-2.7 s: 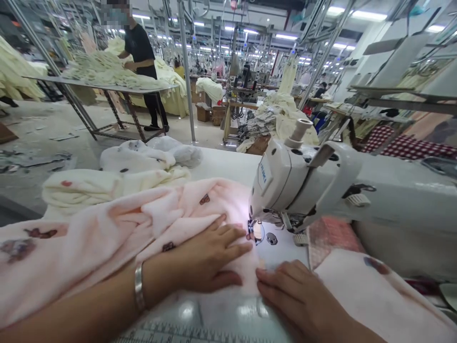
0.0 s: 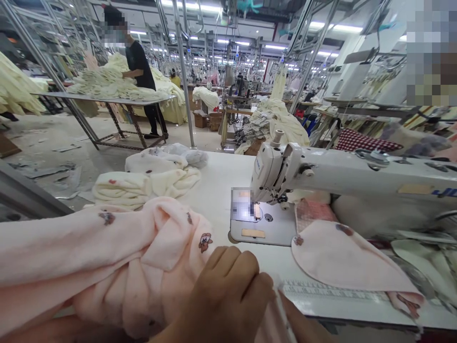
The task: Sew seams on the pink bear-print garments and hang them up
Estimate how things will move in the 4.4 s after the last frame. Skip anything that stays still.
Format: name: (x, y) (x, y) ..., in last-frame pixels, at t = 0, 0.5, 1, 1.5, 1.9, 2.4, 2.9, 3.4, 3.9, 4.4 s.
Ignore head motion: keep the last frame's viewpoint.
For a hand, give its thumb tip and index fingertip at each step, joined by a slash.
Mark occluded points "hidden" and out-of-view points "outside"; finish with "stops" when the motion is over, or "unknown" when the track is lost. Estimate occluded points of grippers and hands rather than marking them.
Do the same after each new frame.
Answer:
pink bear-print fleece garment: (143, 262) (153, 259) (158, 243) (162, 247) (168, 224) (176, 221) (175, 220) (178, 223) (186, 217) (188, 209)
left hand: (262, 282)/(265, 295) (243, 211)/(241, 219) (243, 225)/(241, 227) (250, 253)/(249, 239) (251, 244)/(255, 223) (249, 220)/(253, 218) (253, 231)/(253, 219) (253, 235)/(252, 240) (252, 231)/(258, 232) (251, 209)/(249, 213)

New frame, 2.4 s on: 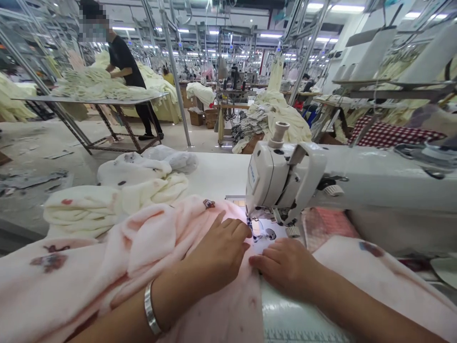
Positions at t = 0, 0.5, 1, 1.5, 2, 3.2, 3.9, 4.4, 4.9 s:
pink bear-print fleece garment: (143, 257) (144, 253) (148, 257) (157, 249) (162, 236) (150, 224) (149, 234) stops
left hand: (245, 246)/(251, 242) (250, 261)/(251, 241) (251, 267)/(250, 273) (249, 261)/(258, 261) (247, 229)/(246, 233) unknown
right hand: (263, 260)/(258, 264) (264, 259)/(262, 267) (267, 258)/(260, 264) (268, 256)/(256, 255) (263, 257)/(259, 260) (272, 250)/(258, 245) (251, 264)/(246, 260) (254, 261)/(253, 268) (254, 267)/(248, 268)

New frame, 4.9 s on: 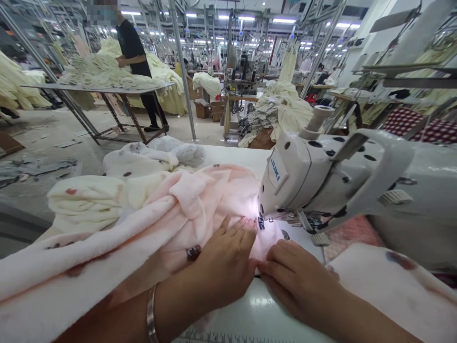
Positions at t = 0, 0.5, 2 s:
pink bear-print fleece garment: (154, 233) (155, 225) (163, 247)
left hand: (252, 259)/(259, 235) (257, 243)/(260, 224) (248, 266)/(251, 259)
right hand: (267, 271)/(259, 271) (270, 254)/(263, 253) (286, 236)/(281, 237)

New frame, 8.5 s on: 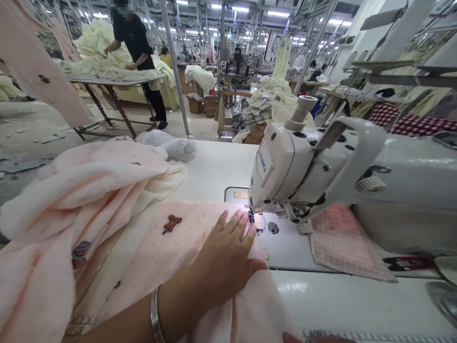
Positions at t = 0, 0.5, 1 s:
pink bear-print fleece garment: (125, 238) (157, 242) (156, 230)
left hand: (267, 263)/(256, 228) (272, 309)/(260, 265) (253, 266)/(250, 230)

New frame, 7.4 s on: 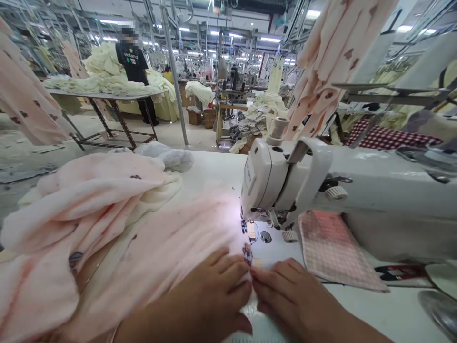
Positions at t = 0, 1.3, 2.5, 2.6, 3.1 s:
pink bear-print fleece garment: (129, 238) (36, 326) (82, 262) (96, 258) (112, 258)
left hand: (257, 324)/(251, 292) (252, 289)/(258, 292) (228, 244)/(234, 242) (228, 274)/(234, 272) (242, 252)/(241, 254)
right hand: (262, 297)/(253, 285) outside (259, 340)/(249, 328) (255, 338)/(244, 317) outside/(232, 331)

